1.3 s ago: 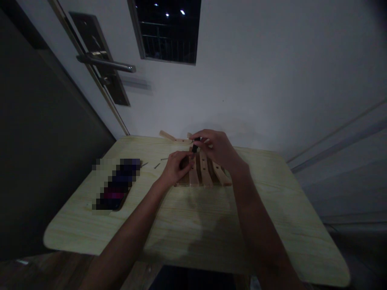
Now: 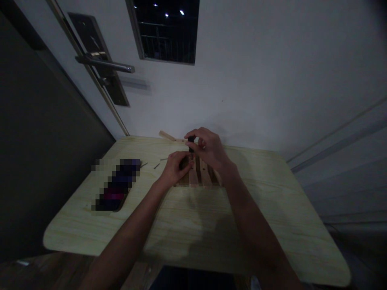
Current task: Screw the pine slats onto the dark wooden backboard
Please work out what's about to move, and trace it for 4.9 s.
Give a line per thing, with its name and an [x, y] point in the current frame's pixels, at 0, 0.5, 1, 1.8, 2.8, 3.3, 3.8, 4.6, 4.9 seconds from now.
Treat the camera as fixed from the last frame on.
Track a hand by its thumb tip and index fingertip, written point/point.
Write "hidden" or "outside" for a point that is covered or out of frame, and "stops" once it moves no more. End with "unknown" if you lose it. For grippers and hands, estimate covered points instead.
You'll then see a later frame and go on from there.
right hand: [186, 143]/[185, 140] [189, 141]/[185, 136] [192, 140]/[186, 137] [190, 141]/[185, 140] [191, 146]/[194, 141] [195, 149]/[193, 137] [198, 143]/[196, 140] [190, 143]/[193, 141] [190, 140]/[187, 137]

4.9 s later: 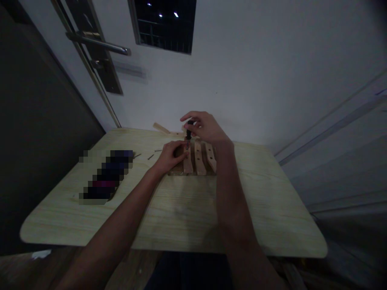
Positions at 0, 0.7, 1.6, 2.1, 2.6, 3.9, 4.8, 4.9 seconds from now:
right hand: [185, 127]/[182, 124] [188, 130]/[195, 127] [184, 130]/[190, 129] [194, 127]/[185, 125] [188, 128]/[186, 126] [186, 127]/[192, 127] [187, 127]/[186, 125] [187, 127]/[186, 125]

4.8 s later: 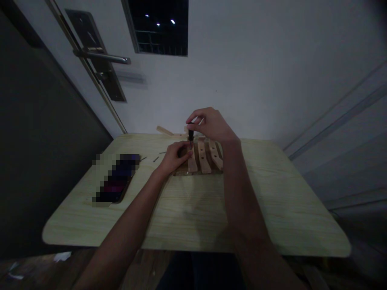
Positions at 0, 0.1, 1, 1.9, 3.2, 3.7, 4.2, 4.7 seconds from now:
right hand: [188, 127]/[187, 124] [188, 126]/[187, 124] [191, 127]/[188, 125] [189, 126]/[187, 121] [196, 126]/[188, 125] [188, 128]/[188, 127] [194, 126]/[186, 124] [186, 128]/[193, 127]

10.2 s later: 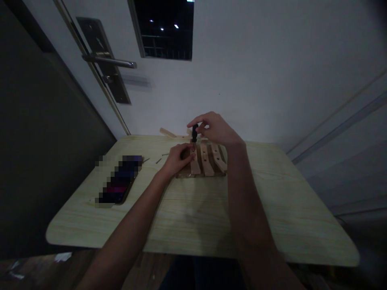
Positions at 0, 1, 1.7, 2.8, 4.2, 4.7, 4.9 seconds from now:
right hand: [197, 129]/[188, 128] [192, 129]/[192, 128] [196, 130]/[187, 128] [193, 129]/[187, 127] [187, 130]/[188, 130] [192, 130]/[191, 128] [187, 132]/[196, 130]

